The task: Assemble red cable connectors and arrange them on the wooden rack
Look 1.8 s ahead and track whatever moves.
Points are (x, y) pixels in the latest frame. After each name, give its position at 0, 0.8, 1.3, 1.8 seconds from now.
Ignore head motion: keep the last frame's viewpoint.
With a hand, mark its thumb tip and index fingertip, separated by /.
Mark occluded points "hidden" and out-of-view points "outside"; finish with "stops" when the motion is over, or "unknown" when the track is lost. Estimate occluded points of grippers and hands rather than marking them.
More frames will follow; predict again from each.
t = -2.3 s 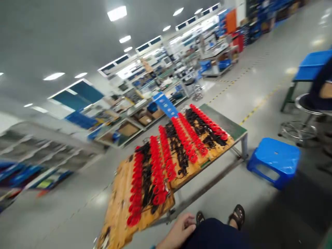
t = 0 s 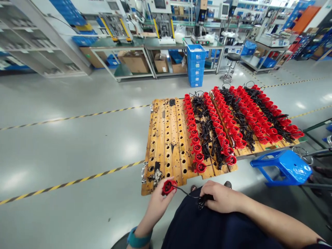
red connector with black cable: (169, 187) (184, 169) (185, 170) (186, 163)
left hand: (175, 187)/(172, 179) (186, 173)/(191, 167) (184, 176)/(189, 165) (169, 186)/(176, 182)
right hand: (208, 204)/(200, 202) (182, 213)/(179, 211) (176, 210)/(175, 204) (179, 200)/(176, 199)

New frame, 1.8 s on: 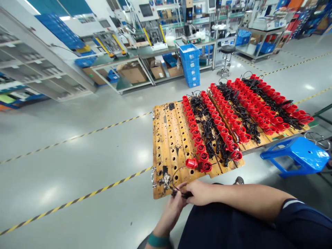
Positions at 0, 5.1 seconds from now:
right hand: (188, 201)/(185, 200) outside

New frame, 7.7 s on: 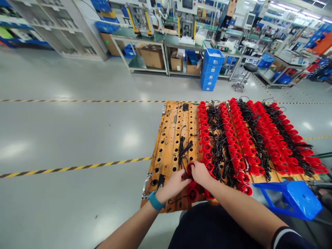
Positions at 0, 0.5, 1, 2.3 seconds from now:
left hand: (190, 179)/(189, 178) (189, 177)/(187, 178) (187, 160)/(186, 155) unknown
right hand: (193, 164)/(192, 166) (194, 178)/(196, 177) (198, 178)/(194, 178) (195, 174)/(194, 170)

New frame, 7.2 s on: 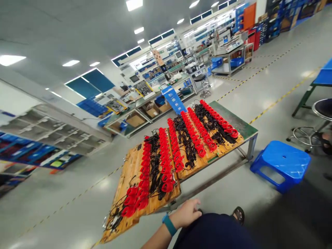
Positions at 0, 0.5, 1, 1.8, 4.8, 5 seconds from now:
red connector with black cable: hidden hidden (130, 207) (112, 159) (132, 185) (130, 185)
red connector with black cable: hidden hidden (137, 197) (112, 151) (133, 177) (133, 177)
left hand: (201, 215)/(202, 206) (230, 235)/(231, 203) outside/(152, 200) (109, 162)/(112, 162) (131, 174)/(134, 173) (131, 174)/(133, 174)

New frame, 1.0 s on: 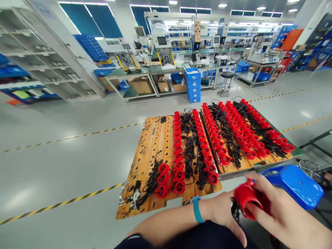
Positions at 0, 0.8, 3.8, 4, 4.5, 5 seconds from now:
red connector with black cable: (248, 201) (160, 126) (163, 161) stops
red connector with black cable: (258, 193) (161, 117) (165, 153) stops
left hand: outside/(249, 197) (154, 128)/(157, 129) (163, 149)/(165, 149) (163, 149)/(164, 150) (166, 149)/(165, 149) unknown
right hand: (236, 196)/(230, 176) (158, 118)/(166, 114) (167, 157)/(170, 162) (165, 156)/(170, 157) (164, 160)/(166, 159) (161, 161)/(164, 163)

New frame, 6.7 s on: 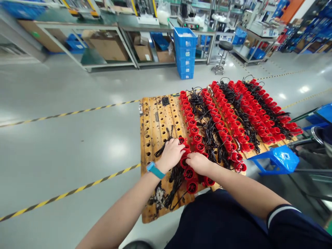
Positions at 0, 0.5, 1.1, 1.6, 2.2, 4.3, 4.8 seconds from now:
red connector with black cable: (185, 152) (188, 159) (185, 160) (183, 153) (183, 154) (190, 153) (190, 153)
red connector with black cable: (183, 142) (187, 149) (186, 151) (181, 144) (184, 143) (187, 144) (187, 144)
red connector with black cable: hidden hidden hidden hidden hidden (247, 188) (247, 178)
left hand: (184, 150)/(184, 149) (186, 145)/(185, 149) (186, 148)/(185, 151) (180, 138)/(179, 137) (182, 135)/(183, 137) (196, 145)/(197, 137) (248, 185)/(254, 173)
right hand: (190, 163)/(188, 164) (192, 161)/(191, 161) (185, 163)/(186, 156) (188, 151)/(186, 151) (182, 153)/(186, 149) (248, 175)/(244, 180) (247, 168)/(242, 177)

